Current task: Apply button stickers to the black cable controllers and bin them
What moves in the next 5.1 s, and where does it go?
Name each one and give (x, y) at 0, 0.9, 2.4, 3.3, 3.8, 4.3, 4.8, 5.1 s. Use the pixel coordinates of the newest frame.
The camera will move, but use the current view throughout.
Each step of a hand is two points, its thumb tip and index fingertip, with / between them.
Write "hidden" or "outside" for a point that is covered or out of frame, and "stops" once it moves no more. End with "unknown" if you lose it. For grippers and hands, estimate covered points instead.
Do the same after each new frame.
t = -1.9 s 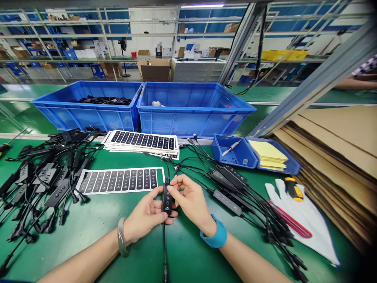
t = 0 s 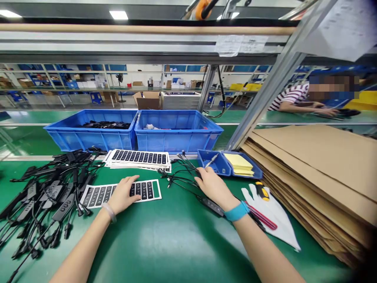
black cable controller: hidden hidden hidden (144, 187) (158, 198) stops
white sheet of black button stickers: (120, 193) (122, 211) (117, 203) stops
black button sticker: (150, 189) (156, 204) (161, 185) (162, 188) (160, 198) stops
black button sticker: (144, 190) (150, 205) (142, 197) stops
black button sticker: (138, 189) (144, 208) (136, 200) stops
left hand: (140, 194)/(140, 177) (149, 190)/(150, 194) (99, 171)/(97, 164) (151, 191)/(149, 184) (163, 212)/(160, 190) (163, 213)/(159, 190) (163, 210)/(159, 190) (163, 210)/(156, 191)
right hand: (197, 177)/(196, 171) (154, 194)/(152, 191) (170, 181)/(170, 180) (169, 182)/(168, 179) (160, 190)/(161, 187) stops

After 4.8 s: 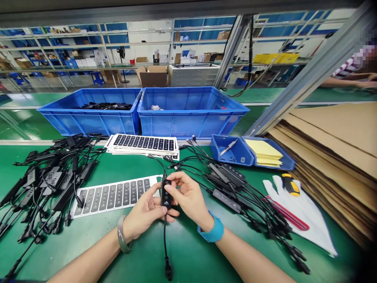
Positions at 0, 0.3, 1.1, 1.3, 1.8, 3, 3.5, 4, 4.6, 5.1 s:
white sheet of black button stickers: (115, 196) (115, 196) (115, 196) (115, 196) (115, 196) (131, 216) (132, 215) (127, 204) (116, 202) (116, 202)
black button sticker: (147, 186) (147, 186) (147, 186) (147, 186) (147, 186) (166, 199) (167, 201) (164, 185) (170, 178) (173, 177)
black button sticker: (140, 189) (140, 189) (140, 189) (140, 189) (140, 189) (159, 203) (160, 205) (150, 192) (142, 184) (142, 184)
black button sticker: (133, 192) (133, 192) (133, 192) (133, 192) (133, 192) (153, 207) (153, 208) (143, 197) (136, 188) (136, 188)
left hand: (171, 208)/(166, 181) (172, 208)/(162, 182) (176, 213)/(173, 189) (175, 209)/(177, 208) (168, 194)/(170, 201) (157, 193)/(160, 193) (159, 190)/(163, 192) (148, 178)/(152, 182) (90, 172)/(84, 171) (124, 163)/(129, 162)
right hand: (166, 186)/(167, 180) (166, 185)/(166, 181) (159, 204)/(162, 173) (158, 195)/(161, 185) (164, 189)/(161, 173) (162, 188)/(159, 185) (161, 190)/(159, 189) (172, 184)/(172, 187) (180, 179)/(179, 179) (181, 177)/(181, 173)

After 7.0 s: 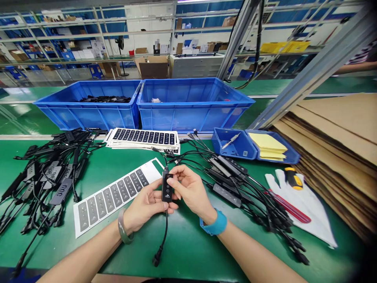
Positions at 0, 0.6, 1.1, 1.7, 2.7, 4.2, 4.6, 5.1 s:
white sheet of black button stickers: (117, 195) (117, 195) (117, 195) (117, 195) (117, 195) (127, 198) (137, 214) (137, 216)
black button sticker: (142, 178) (142, 178) (142, 178) (142, 178) (142, 178) (151, 183) (167, 195) (167, 196)
black button sticker: (136, 182) (136, 182) (136, 182) (136, 182) (136, 182) (145, 189) (160, 200) (161, 201)
left hand: (173, 204)/(172, 180) (173, 204)/(173, 180) (173, 204)/(173, 180) (172, 202)/(172, 180) (177, 206)/(176, 185) (141, 175)/(144, 179) (158, 185)/(159, 186) (160, 184)/(160, 187)
right hand: (169, 179)/(171, 175) (171, 175)/(173, 171) (169, 179)/(171, 175) (167, 180)/(169, 176) (159, 197)/(164, 165) (226, 156)/(220, 146) (162, 186)/(157, 185) (164, 184)/(161, 186)

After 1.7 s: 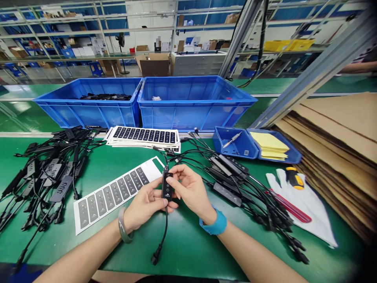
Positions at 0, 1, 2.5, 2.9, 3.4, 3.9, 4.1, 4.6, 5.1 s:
white sheet of black button stickers: (117, 193) (117, 193) (125, 199) (136, 216) (136, 217) (135, 215) (143, 211) (140, 224) (138, 217)
black button sticker: (143, 176) (143, 176) (151, 181) (167, 193) (168, 194) (154, 168) (154, 168) (154, 176) (155, 170)
black button sticker: (136, 180) (136, 180) (145, 187) (160, 199) (161, 199) (152, 176) (155, 177) stops
left hand: (173, 201)/(172, 178) (177, 204)/(176, 184) (141, 174)/(145, 177) (159, 183)/(160, 184) (160, 182)/(160, 186) (145, 167)/(146, 168) (147, 171)/(144, 159) (157, 181)/(162, 179) (151, 175)/(145, 162)
right hand: (167, 178)/(170, 174) (159, 195)/(164, 164) (227, 155)/(222, 145) (163, 184)/(158, 183) (165, 183)/(162, 184) (163, 181)/(168, 183) (165, 177)/(164, 182) (162, 183)/(162, 188) (161, 180)/(163, 182)

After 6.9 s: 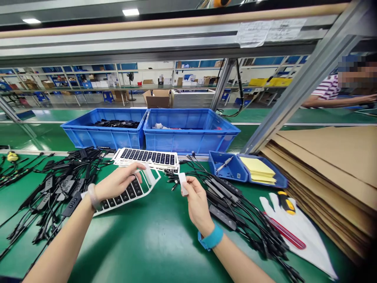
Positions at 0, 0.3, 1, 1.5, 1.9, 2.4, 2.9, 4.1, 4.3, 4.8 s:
black cable controller: hidden hidden hidden hidden hidden hidden hidden (90, 160) (125, 179) (165, 203)
black button sticker: (183, 184) (171, 187) (161, 205) (163, 207) (162, 205) (161, 201) hidden (171, 187) (172, 189) (168, 202)
white sticker backing strip: (183, 184) (171, 187) (162, 200) (163, 203) (162, 201) (164, 196) (176, 123) hidden hidden hidden
left hand: (136, 175)/(147, 169) (158, 183)/(159, 177) (164, 197)/(162, 199) (163, 201)/(160, 204) (164, 199)/(160, 200) (165, 202)/(162, 193) (143, 179)/(140, 171) (97, 163)/(92, 162) (123, 169)/(135, 175) (174, 216)/(168, 195)
right hand: (183, 181)/(182, 182) (175, 190)/(172, 191) (163, 198)/(165, 200) (162, 203)/(162, 207) (161, 200)/(162, 205) (164, 196)/(167, 202) (176, 124)/(178, 129) (178, 184)/(181, 184) (178, 185)/(181, 184) (170, 191)/(175, 189)

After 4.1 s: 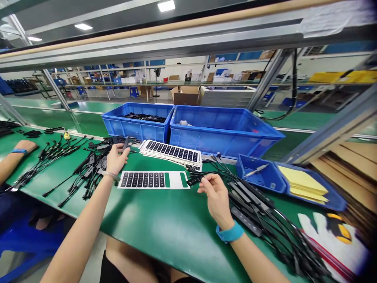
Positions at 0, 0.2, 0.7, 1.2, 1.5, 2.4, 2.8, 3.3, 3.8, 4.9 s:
black cable controller: (125, 145) (153, 165) (187, 193) (189, 193) (189, 193) (189, 194) (189, 195) (190, 192) (187, 196) hidden
white sheet of black button stickers: (153, 180) (153, 180) (153, 180) (153, 180) (153, 180) (153, 180) (153, 180) (153, 180) (153, 180) (158, 190)
black button sticker: (195, 180) (196, 182) (191, 192) (190, 193) (190, 193) (190, 194) (190, 195) (190, 192) (188, 196) hidden
black button sticker: (161, 180) (161, 180) (161, 180) (161, 180) (161, 180) (161, 180) (161, 180) (161, 180) (161, 180) (175, 186)
left hand: (131, 148)/(126, 147) (154, 157)/(162, 164) (196, 205)/(190, 188) (194, 207)/(190, 188) (194, 207)/(191, 189) (195, 205)/(192, 189) (195, 204)/(191, 187) (199, 212)/(198, 199) (193, 194)/(195, 202) (167, 179)/(170, 181)
right hand: (203, 178)/(205, 179) (203, 179)/(206, 180) (194, 183)/(198, 183) (192, 186)/(195, 184) (192, 186)/(195, 185) (191, 186)/(193, 185) (190, 187)/(193, 186) (181, 200)/(185, 180) (190, 188)/(186, 177) (181, 180)/(176, 176)

